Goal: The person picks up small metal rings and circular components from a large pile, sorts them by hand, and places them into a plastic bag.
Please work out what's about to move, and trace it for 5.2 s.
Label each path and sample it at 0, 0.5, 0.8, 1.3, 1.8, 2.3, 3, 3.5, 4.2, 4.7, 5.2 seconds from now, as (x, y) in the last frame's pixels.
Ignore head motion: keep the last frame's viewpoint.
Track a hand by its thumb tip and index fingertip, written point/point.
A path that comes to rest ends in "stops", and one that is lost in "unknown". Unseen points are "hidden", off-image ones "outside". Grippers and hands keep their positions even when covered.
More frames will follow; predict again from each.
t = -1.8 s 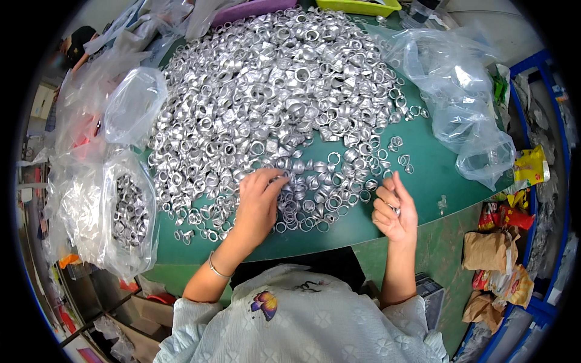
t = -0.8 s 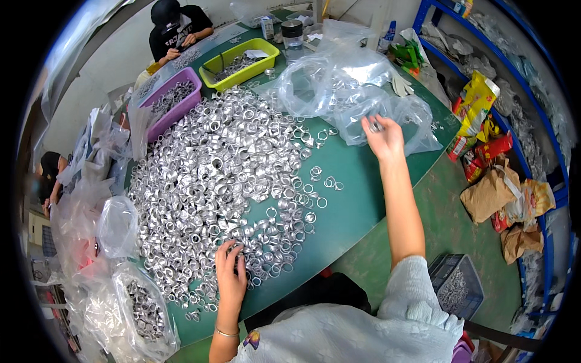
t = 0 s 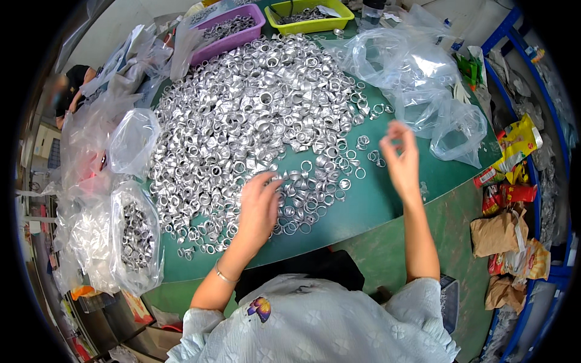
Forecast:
handful of silver rings: hidden (365, 150) (363, 153) (360, 159) (355, 154) (367, 144) (355, 147) (347, 149) (363, 137) (354, 141) (344, 145)
handful of silver rings: hidden (309, 153) (298, 166) (312, 169) (307, 166) (303, 169) (297, 173) (293, 160) (288, 142) (280, 167) (284, 182)
left hand: (277, 196)/(281, 181) (305, 153)/(308, 147) (307, 173)/(311, 158) (320, 172)/(315, 167) (310, 170)/(314, 174) (323, 161)/(315, 148) (295, 158)/(314, 152) (300, 138)/(299, 132) (293, 133)/(300, 132) (282, 144)/(290, 143) (280, 157)/(294, 161)
right hand: (385, 140)/(394, 125) (365, 149)/(358, 141) (334, 172)/(337, 166) (365, 153)/(364, 153) (359, 157)/(362, 155) (354, 140)/(353, 136) (340, 148)/(341, 141) (337, 129)/(338, 132) (366, 123)/(358, 112) (307, 123)/(308, 117) (344, 126)/(333, 123)

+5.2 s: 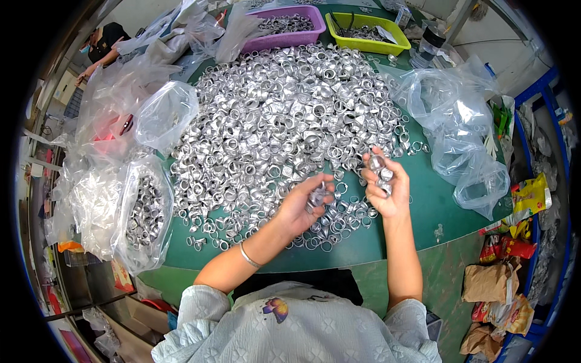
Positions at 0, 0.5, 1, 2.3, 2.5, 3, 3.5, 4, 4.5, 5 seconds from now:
handful of silver rings: (382, 175) (329, 218) hidden hidden hidden hidden hidden hidden hidden hidden
handful of silver rings: (316, 197) (329, 218) hidden hidden hidden hidden hidden hidden hidden hidden
silver ring: hidden hidden hidden hidden hidden hidden hidden (373, 163) (349, 123) hidden
handful of silver rings: hidden hidden hidden hidden hidden hidden hidden hidden (297, 178) (309, 192)
left hand: (318, 172)/(330, 179) (321, 184)/(339, 187) (275, 193)/(291, 190) (287, 160)/(287, 135) (321, 118)/(323, 95) (314, 176)/(330, 156) (311, 168)/(320, 148) (298, 191)/(310, 177) (296, 181)/(303, 166) (304, 199)/(311, 181)
right hand: (387, 157)/(377, 152) (316, 208)/(321, 198) (262, 222)/(261, 204) (347, 133)/(348, 119) (341, 109)/(348, 93) (333, 173)/(336, 151) (346, 163)/(349, 154) (377, 150)/(373, 147) (353, 133)/(353, 129) (483, 186)/(488, 184)

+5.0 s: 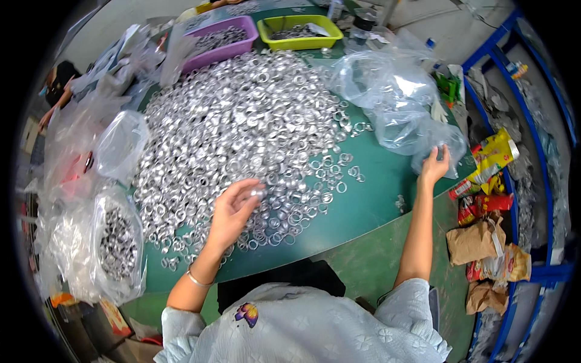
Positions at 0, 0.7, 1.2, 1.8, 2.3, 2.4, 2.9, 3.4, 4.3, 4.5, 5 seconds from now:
handful of silver rings: (258, 192) (255, 173) (253, 161) (252, 160) (250, 159) (248, 174) hidden hidden hidden hidden hidden
handful of silver rings: hidden hidden (303, 153) (316, 162) (304, 172) hidden hidden hidden (310, 184) (308, 182) (300, 184)
left hand: (255, 200)/(257, 181) (258, 166)/(259, 155) (259, 160)/(254, 154) (271, 174)/(264, 173) (268, 156)/(269, 158) (248, 158)/(255, 157) (271, 173)/(275, 171) (258, 162)/(264, 170) (264, 194)/(261, 182) (265, 195)/(262, 184) (274, 190)/(269, 183)
right hand: (434, 148)/(438, 145) (276, 172)/(275, 167) (291, 159)/(286, 148) (311, 145)/(311, 153) (299, 174)/(303, 169) (303, 164)/(305, 160) (251, 191)/(249, 177) (276, 192)/(276, 172) (311, 167)/(299, 165) (299, 169)/(294, 166) (291, 174)/(290, 167)

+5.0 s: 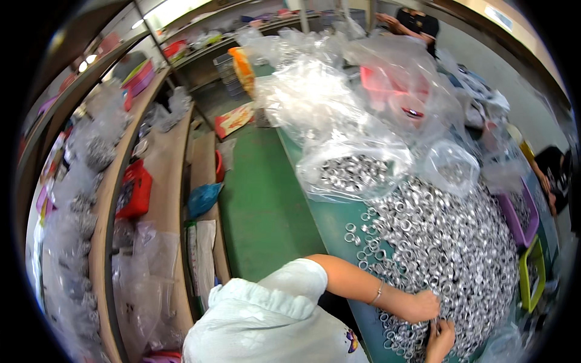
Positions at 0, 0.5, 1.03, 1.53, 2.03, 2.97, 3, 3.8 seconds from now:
handful of silver rings: hidden (403, 336) (416, 316) (355, 148) hidden hidden hidden hidden
handful of silver rings: (434, 341) (432, 335) (416, 316) (355, 148) hidden hidden hidden hidden
left hand: (420, 316)/(425, 310) (419, 324)/(418, 334) (421, 296)/(424, 304) (365, 144)/(366, 141) (359, 157)/(356, 145) (427, 292)/(436, 288) (431, 293)/(440, 288) (440, 292)/(449, 281)
right hand: (435, 327)/(440, 324) (441, 331)/(443, 328) (407, 316)/(422, 313) (421, 331)/(431, 326) (436, 323)/(437, 326) (450, 339)/(444, 342) (447, 337)/(442, 340) (442, 329)/(446, 325)

